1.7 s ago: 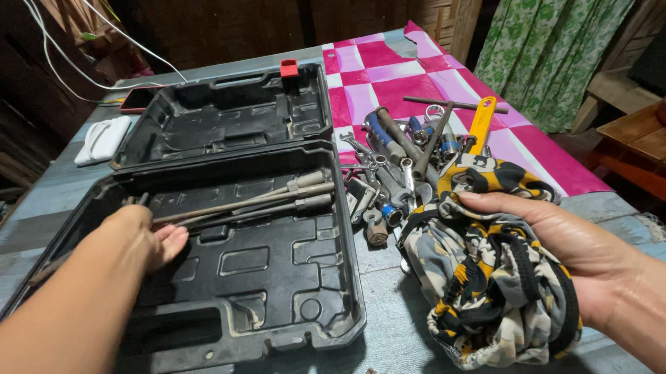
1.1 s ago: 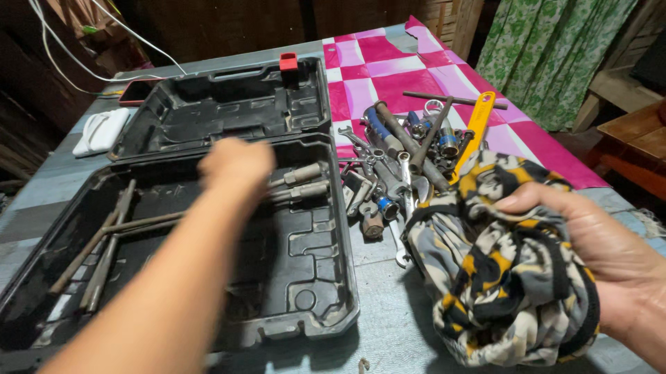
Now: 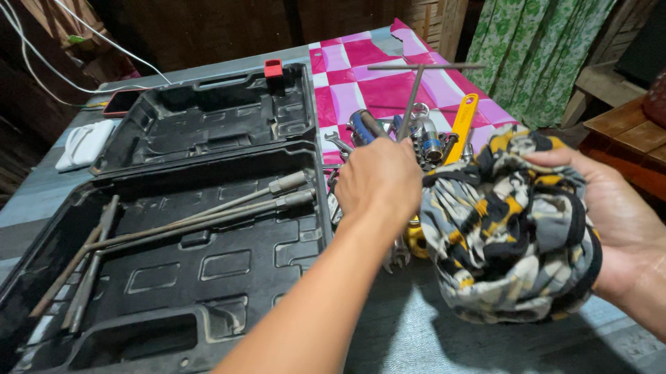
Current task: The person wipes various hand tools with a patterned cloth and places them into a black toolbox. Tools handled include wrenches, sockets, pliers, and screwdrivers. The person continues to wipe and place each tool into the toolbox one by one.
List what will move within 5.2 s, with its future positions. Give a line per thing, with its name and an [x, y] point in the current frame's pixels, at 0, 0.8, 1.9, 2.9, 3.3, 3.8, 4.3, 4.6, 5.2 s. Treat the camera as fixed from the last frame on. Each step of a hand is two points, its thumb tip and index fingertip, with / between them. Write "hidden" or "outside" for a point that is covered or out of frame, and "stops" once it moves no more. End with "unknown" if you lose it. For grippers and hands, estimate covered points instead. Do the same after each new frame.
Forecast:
black, yellow and grey patterned cloth: [508, 229] [493, 129] [462, 228] [498, 186] [487, 228] [495, 236] [486, 199] [504, 181] [417, 224]
dark slim T-handle socket wrench: [410, 106] [450, 206] [394, 159] [290, 197] [282, 209] [282, 202] [270, 216] [299, 226] [359, 226]
left hand: [409, 140]/[393, 165] [444, 292]/[404, 323] [379, 104]/[398, 113] [418, 163]/[358, 202] [412, 172]/[365, 205] [401, 157]/[353, 200] [461, 243]/[406, 259] [486, 223]/[409, 257] [327, 133]/[343, 152]
right hand: [523, 151]/[491, 158] [494, 54]/[474, 73] [413, 184]/[399, 190] [497, 118]/[461, 138] [451, 185]/[431, 189] [462, 184]/[438, 195] [451, 160]/[439, 171] [475, 129]/[465, 155] [384, 166]/[360, 181]

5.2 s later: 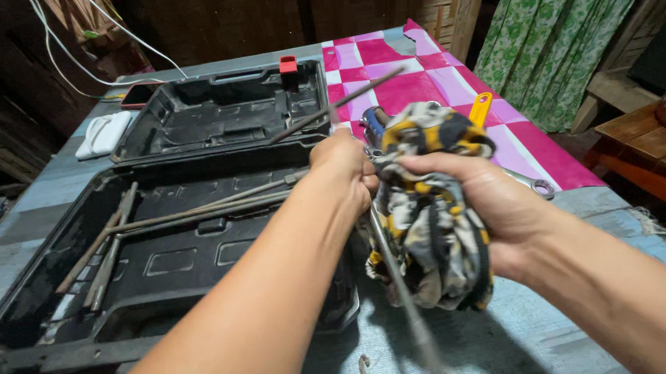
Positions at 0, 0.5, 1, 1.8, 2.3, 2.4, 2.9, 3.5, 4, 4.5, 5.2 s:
black, yellow and grey patterned cloth: [432, 213] [458, 270] [462, 228] [519, 226] [525, 226] [522, 226] [544, 233] [580, 222] [487, 205] [474, 171] [496, 150]
dark slim T-handle socket wrench: [373, 216] [305, 194] [285, 185] [211, 209] [216, 215] [222, 213] stops
thick steel bar: [382, 117] [382, 117] [382, 117] [382, 117] [382, 117] [382, 117] [415, 144] [404, 129] [409, 136] [449, 191] [435, 170]
left hand: [341, 126]/[357, 145] [262, 153]/[269, 152] [230, 176]/[238, 172] [174, 205]/[173, 203] [184, 214]/[191, 223] [199, 200]/[203, 214] [429, 160]/[416, 187] [426, 159]/[434, 177] [416, 155]/[414, 183] [465, 215]/[446, 257] [413, 214]/[380, 233]
right hand: [401, 156]/[377, 171] [416, 252]/[400, 250] [425, 205]/[420, 204] [488, 193]/[470, 215] [498, 189]/[475, 212] [504, 193]/[480, 214] [539, 199]/[508, 219] [597, 165]/[560, 188] [478, 132]/[446, 145] [444, 130]/[442, 132] [491, 81]/[485, 87]

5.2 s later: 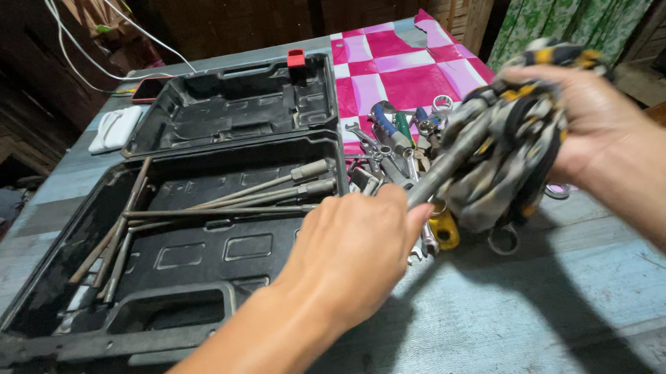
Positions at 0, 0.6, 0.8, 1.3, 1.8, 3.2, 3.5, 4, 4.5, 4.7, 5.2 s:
black, yellow and grey patterned cloth: [510, 145] [506, 145] [468, 163] [488, 219] [511, 235] [529, 218] [526, 228] [528, 241] [568, 243] [575, 249] [561, 244]
thick steel bar: [445, 166] [445, 178] [446, 169] [461, 214] [375, 172] [244, 222] [246, 223] [252, 223] [186, 230] stops
left hand: [422, 211]/[387, 230] [430, 219]/[401, 242] [444, 192]/[422, 228] [375, 179]/[415, 112] [352, 175]/[352, 130] [237, 231]/[211, 218] [234, 235]/[214, 219] [247, 229]/[228, 219] [437, 166]/[434, 159] [458, 185]/[451, 170] [401, 136]/[383, 137]
right hand: [506, 74]/[500, 80] [524, 78]/[499, 86] [457, 109]/[458, 111] [448, 200]/[442, 217] [457, 230]/[458, 249] [509, 181]/[489, 196] [509, 191]/[484, 209] [502, 202]/[469, 214] [599, 207]/[546, 216] [610, 205]/[550, 212] [577, 199]/[516, 195]

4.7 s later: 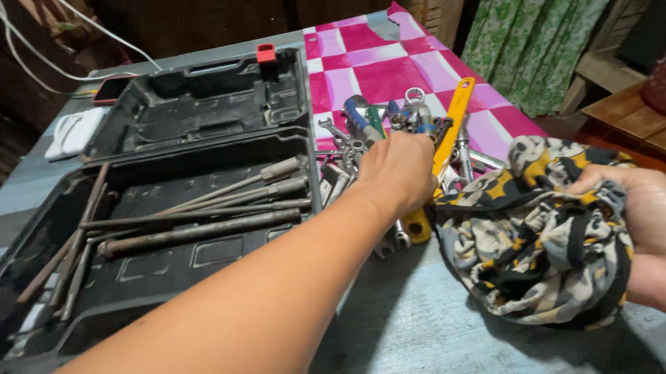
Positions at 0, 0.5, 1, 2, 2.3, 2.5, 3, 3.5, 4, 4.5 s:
black, yellow and grey patterned cloth: [536, 234] [521, 230] [507, 235] [493, 239] [490, 201] [463, 193] [443, 228] [466, 232] [447, 212] [462, 226]
shiny combination wrench: [401, 234] [401, 234] [391, 194] [378, 169] [413, 173] [422, 170] [377, 159] [363, 170] [372, 206] [233, 195]
left hand: [425, 176]/[419, 162] [369, 129]/[353, 130] [393, 149]/[360, 143] [344, 126]/[340, 157] [366, 188]/[360, 206] [418, 192]/[405, 213] [384, 130]/[383, 148] [316, 137]/[322, 140] [324, 213]/[334, 200] [205, 200]/[208, 194]
right hand: [566, 191]/[514, 199] [534, 186]/[480, 184] [510, 184]/[461, 181] [465, 207]/[453, 211] [487, 150]/[477, 150] [455, 133]/[443, 138] [401, 176]/[382, 185] [433, 189]/[415, 201] [424, 191]/[413, 191] [444, 200]/[435, 198]

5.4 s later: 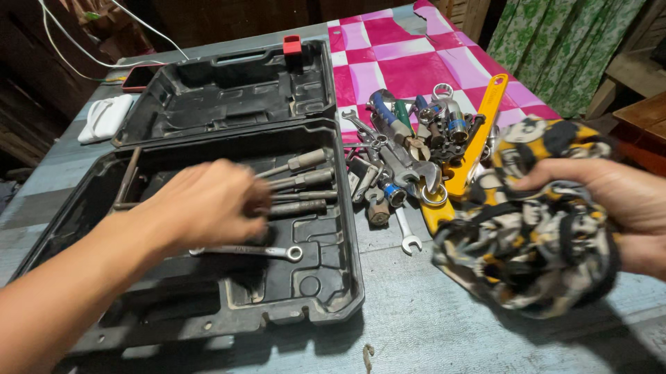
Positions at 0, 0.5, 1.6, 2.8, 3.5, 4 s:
black, yellow and grey patterned cloth: [531, 223] [568, 224] [481, 206] [501, 217] [520, 257] [509, 231]
dull grey open-end wrench: [396, 167] hidden [433, 153] [477, 163] [423, 178] [455, 186]
left hand: [256, 232]/[259, 208] [411, 175]/[397, 158] [451, 150]/[441, 155] [473, 166]/[462, 188] [380, 133]/[381, 146] [426, 212]/[404, 207]
right hand: [521, 191]/[502, 198] [558, 187]/[529, 198] [462, 136]/[444, 144] [502, 155]/[479, 165] [499, 215]/[473, 222] [507, 166]/[487, 176]

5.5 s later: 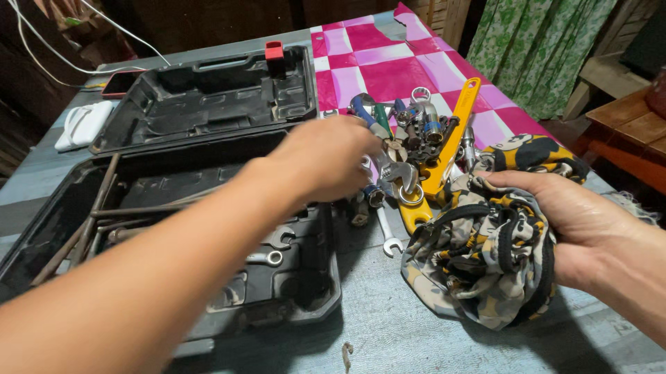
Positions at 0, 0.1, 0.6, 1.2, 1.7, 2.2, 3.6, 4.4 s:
black, yellow and grey patterned cloth: [487, 239] [487, 240] [486, 240] [482, 245] [484, 248] [483, 251] [463, 220] [484, 213]
left hand: [355, 179]/[374, 157] [379, 191]/[389, 160] [374, 207]/[378, 176] [378, 184]/[372, 165] [380, 188]/[365, 180] [375, 198]/[362, 185] [436, 148]/[425, 155] [451, 202]/[438, 211]
right hand: [480, 177]/[458, 192] [478, 180]/[456, 193] [475, 180]/[450, 193] [474, 194]/[452, 202] [474, 192]/[450, 200] [474, 198]/[451, 205] [456, 132]/[440, 146] [495, 142]/[472, 148]

